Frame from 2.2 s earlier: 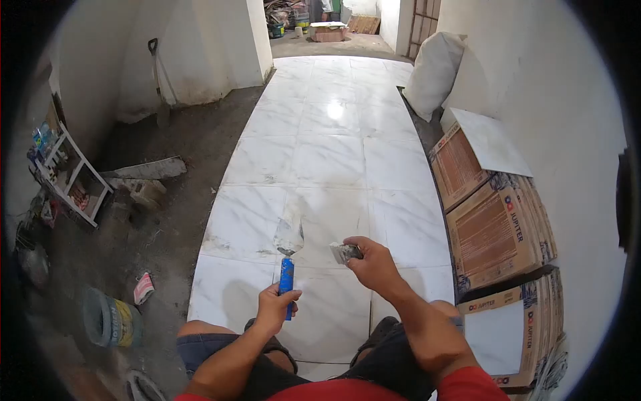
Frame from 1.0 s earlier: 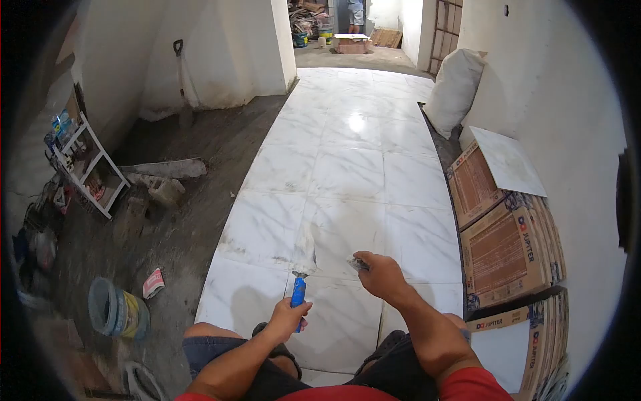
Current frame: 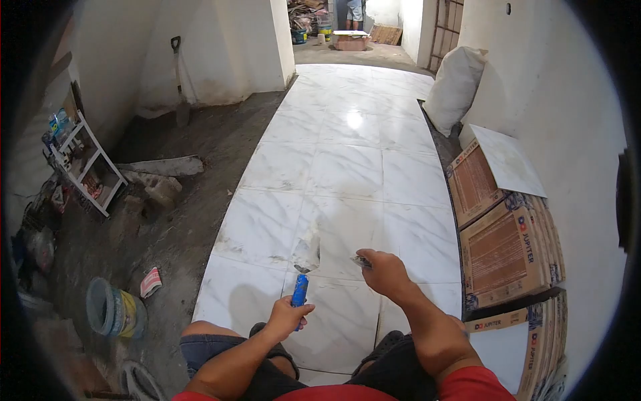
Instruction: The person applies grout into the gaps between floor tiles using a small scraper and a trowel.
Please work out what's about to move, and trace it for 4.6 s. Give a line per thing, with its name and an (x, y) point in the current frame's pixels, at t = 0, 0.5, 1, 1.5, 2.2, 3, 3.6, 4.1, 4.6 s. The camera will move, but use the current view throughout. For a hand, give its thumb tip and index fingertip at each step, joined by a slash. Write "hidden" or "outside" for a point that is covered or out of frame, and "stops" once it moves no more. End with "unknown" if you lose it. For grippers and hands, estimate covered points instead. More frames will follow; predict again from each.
trowel with blue handle: (302, 274) (305, 273) (305, 273) (309, 275) (266, 270) (223, 306) (227, 307) (205, 302) (205, 299)
small grout-covered scraper: (362, 262) (362, 261) (365, 257) (366, 252) (330, 223) (246, 263) (230, 278) (270, 285) (286, 300)
left hand: (313, 306)/(306, 304) (313, 306)/(306, 309) (314, 307)/(305, 310) (316, 309)/(308, 308) (278, 307)/(269, 301) (242, 336)/(234, 338) (239, 336)/(237, 336) (222, 327)/(219, 328) (219, 323)/(218, 323)
right hand: (367, 266)/(361, 253) (369, 267)/(362, 253) (373, 262)/(364, 250) (371, 257)/(368, 242) (334, 227)/(333, 212) (258, 268)/(249, 257) (238, 281)/(231, 277) (275, 285)/(271, 281) (293, 306)/(290, 304)

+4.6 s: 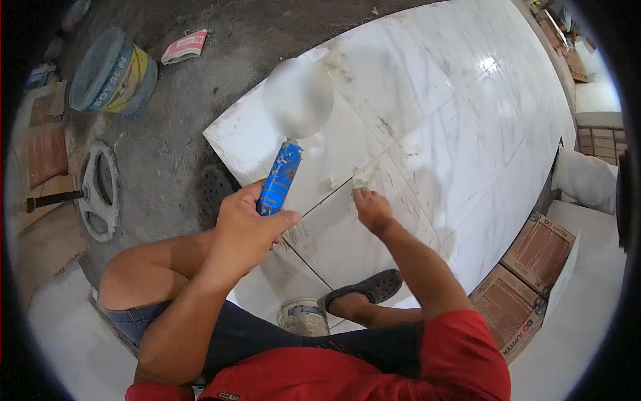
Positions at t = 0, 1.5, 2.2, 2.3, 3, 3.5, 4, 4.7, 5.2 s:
trowel with blue handle: (292, 142) (262, 161) (253, 167) (255, 163) (262, 167) (270, 153) (263, 164) (270, 162) (256, 161)
small grout-covered scraper: (361, 184) (307, 240) (339, 207) (343, 206) (302, 239) (300, 234) (292, 250) (385, 173) (333, 196)
left hand: (299, 213)/(290, 202) (274, 233)/(264, 221) (267, 234)/(256, 227) (266, 233)/(257, 225) (281, 245)/(270, 233) (287, 231)/(276, 221) (279, 239)/(266, 230) (283, 234)/(268, 230) (272, 241)/(262, 223)
right hand: (363, 200)/(360, 192) (311, 253)/(311, 248) (337, 215)/(339, 210) (339, 212)/(342, 208) (293, 256)/(292, 251) (302, 241)/(304, 238) (299, 256)/(300, 252) (382, 175)/(389, 173) (333, 202)/(335, 200)

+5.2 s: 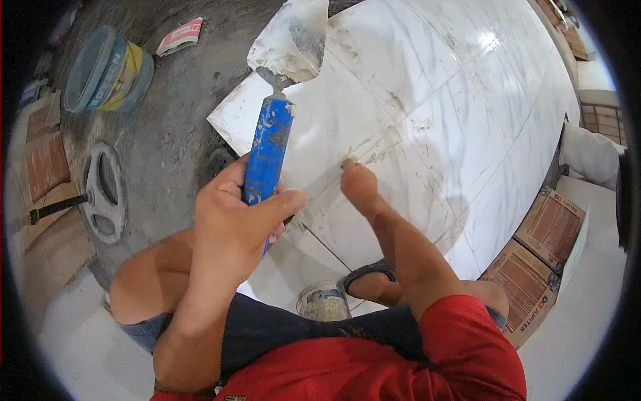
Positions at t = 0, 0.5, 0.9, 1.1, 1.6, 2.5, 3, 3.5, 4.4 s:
trowel with blue handle: (278, 99) (279, 109) (321, 136) (320, 143) (276, 108) (276, 125) (297, 135) (259, 106) (269, 109)
small grout-covered scraper: (348, 164) (304, 214) (390, 104) (375, 114) (425, 138) (325, 195) (388, 95) (398, 91) (379, 125)
left hand: (301, 195)/(287, 176) (304, 202)/(284, 195) (335, 237)/(316, 220) (334, 245)/(314, 228) (298, 209)/(278, 202) (295, 219)/(280, 206) (308, 228)/(298, 205) (280, 191)/(265, 170) (284, 191)/(270, 185)
right hand: (348, 171)/(350, 169) (309, 221)/(310, 216) (399, 122)/(408, 93) (387, 130)/(382, 109) (424, 141)/(425, 137) (328, 202)/(328, 198) (388, 117)/(391, 82) (402, 99)/(399, 89) (392, 129)/(383, 120)

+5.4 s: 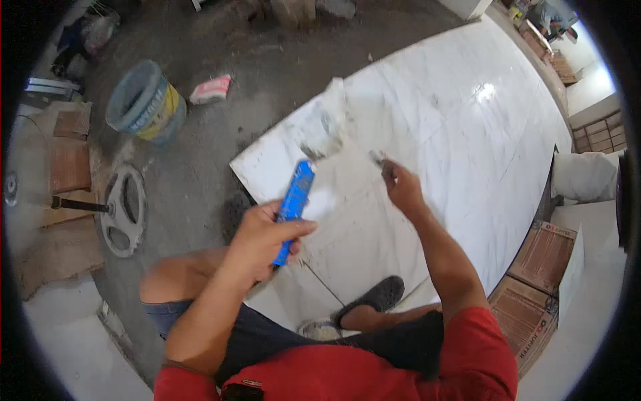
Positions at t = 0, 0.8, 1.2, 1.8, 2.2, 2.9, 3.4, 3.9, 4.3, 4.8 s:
trowel with blue handle: (306, 161) (268, 149) (260, 153) (254, 155) (248, 153) (248, 156) (334, 184) (352, 162) (299, 148) (298, 160)
small grout-covered scraper: (382, 163) (301, 235) (359, 208) (339, 223) (378, 181) (302, 249) (414, 161) (412, 184) (386, 178) (375, 186)
left hand: (313, 229)/(309, 214) (280, 209)/(271, 208) (273, 215)/(269, 201) (268, 222)/(264, 204) (260, 219)/(254, 200) (262, 225)/(258, 208) (331, 254)/(327, 238) (358, 230)/(350, 216) (309, 213)/(300, 194) (306, 226)/(295, 213)
right hand: (388, 174)/(386, 164) (305, 241)/(305, 237) (362, 209)/(362, 208) (340, 227)/(342, 223) (378, 184)/(380, 181) (304, 251)/(304, 247) (421, 184)/(429, 163) (425, 196)/(418, 186) (387, 185)/(388, 183) (377, 190)/(376, 188)

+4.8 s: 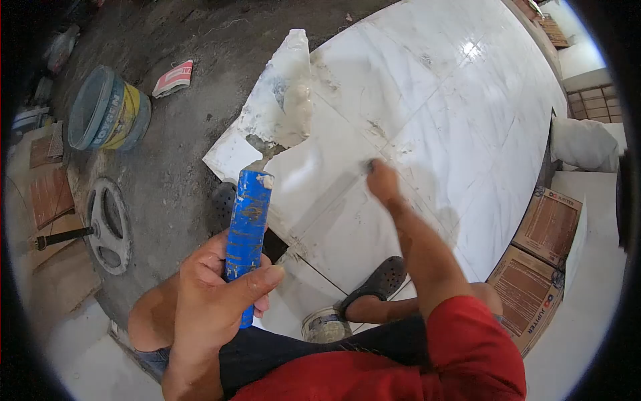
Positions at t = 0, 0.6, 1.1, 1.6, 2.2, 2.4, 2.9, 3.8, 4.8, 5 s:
trowel with blue handle: (256, 172) (264, 170) (339, 176) (520, 297) (551, 318) (544, 345) outside outside hidden hidden
small grout-covered scraper: (369, 165) (388, 155) (456, 199) (539, 259) (472, 307) (456, 312) (482, 321) (496, 345) outside outside
left hand: (280, 269)/(264, 248) (286, 261)/(269, 229) (342, 269)/(325, 259) (469, 370)/(469, 334) (510, 381)/(509, 341) (509, 395)/(505, 365) outside outside/(450, 396) unknown
right hand: (372, 170)/(370, 168) (400, 159)/(388, 154) (462, 205)/(457, 197) (535, 270)/(550, 270) (472, 312)/(474, 305) (457, 320)/(457, 312) (484, 329)/(485, 322) (494, 350)/(499, 342) outside outside

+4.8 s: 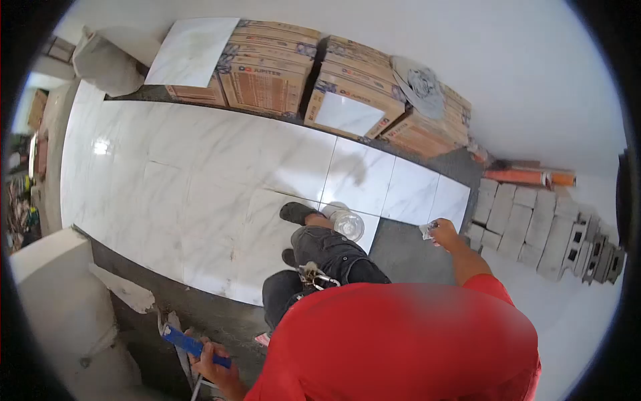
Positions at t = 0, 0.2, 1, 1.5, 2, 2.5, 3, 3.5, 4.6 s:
trowel with blue handle: (166, 331) (155, 313) (154, 287) (154, 286) (210, 323) (251, 372) (257, 355) (244, 355) (320, 333)
small grout-covered scraper: (428, 231) (418, 258) (416, 338) (445, 304) (478, 199) (443, 153) (314, 164) (326, 111) (374, 134)
left hand: (207, 346)/(187, 331) (195, 337)/(176, 318) (183, 321)/(175, 298) (187, 317)/(177, 294) (268, 343)/(243, 325) (294, 375)/(276, 365) (286, 353)/(277, 348) (270, 354)/(267, 349) (360, 325)/(343, 324)
right hand: (431, 233)/(431, 229) (420, 263)/(421, 259) (413, 346)/(418, 339) (445, 311)/(446, 305) (482, 202)/(480, 196) (450, 159)/(444, 153) (320, 161)/(309, 156) (331, 105)/(323, 109) (382, 134)/(367, 127)

